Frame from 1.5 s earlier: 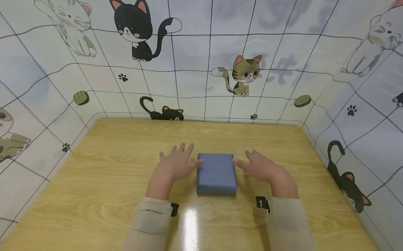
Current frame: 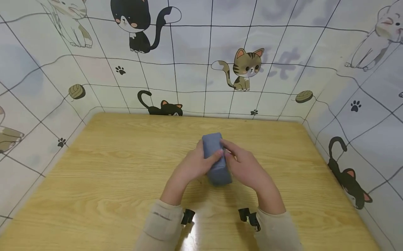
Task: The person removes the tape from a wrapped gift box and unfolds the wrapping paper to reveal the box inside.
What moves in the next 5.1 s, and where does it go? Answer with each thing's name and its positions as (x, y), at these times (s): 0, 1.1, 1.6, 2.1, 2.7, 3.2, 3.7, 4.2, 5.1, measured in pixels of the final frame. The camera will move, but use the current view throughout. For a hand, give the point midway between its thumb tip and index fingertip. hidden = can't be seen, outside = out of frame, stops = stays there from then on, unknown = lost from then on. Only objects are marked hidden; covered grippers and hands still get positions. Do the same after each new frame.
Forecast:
blue-gray gift wrapping paper: (217, 159) (211, 171) (212, 173) (211, 175) (212, 175) (211, 172) (212, 176) (214, 171) (216, 172)
left hand: (214, 145) (207, 152) (214, 156) (214, 157) (213, 149) (214, 137) (218, 161) (210, 164) (225, 160)
right hand: (226, 146) (223, 163) (222, 165) (222, 167) (223, 169) (223, 169) (224, 166) (228, 163) (226, 168)

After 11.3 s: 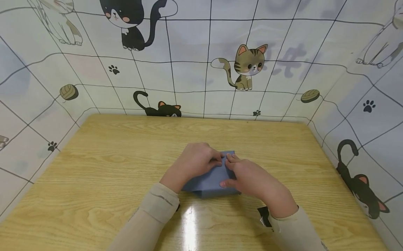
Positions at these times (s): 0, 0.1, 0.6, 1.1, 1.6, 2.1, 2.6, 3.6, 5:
left hand: (225, 163) (225, 163) (224, 164) (225, 162) (222, 160) (213, 158) (213, 151) (210, 143) (210, 164)

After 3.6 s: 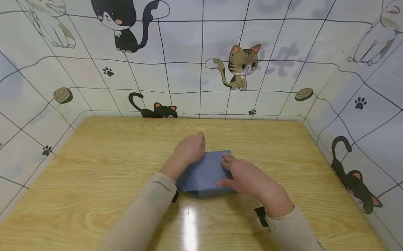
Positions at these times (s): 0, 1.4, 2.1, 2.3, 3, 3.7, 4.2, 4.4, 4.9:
blue-gray gift wrapping paper: (209, 174) (213, 176) (211, 177) (212, 176) (209, 188) (211, 188) (210, 188) (210, 187) (210, 184)
left hand: (205, 143) (206, 164) (204, 161) (205, 159) (208, 165) (211, 156) (212, 156) (212, 151) (208, 145)
right hand: (222, 172) (225, 173) (225, 173) (228, 169) (234, 163) (218, 173) (217, 174) (218, 174) (219, 169)

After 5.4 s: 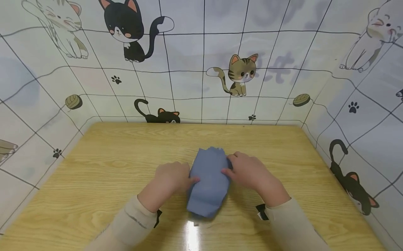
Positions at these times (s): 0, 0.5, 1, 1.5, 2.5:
blue-gray gift wrapping paper: (209, 181) (213, 171) (211, 162) (211, 159) (210, 195)
left hand: (195, 181) (204, 162) (203, 153) (204, 150) (187, 205)
right hand: (228, 166) (228, 171) (224, 158) (222, 154) (241, 208)

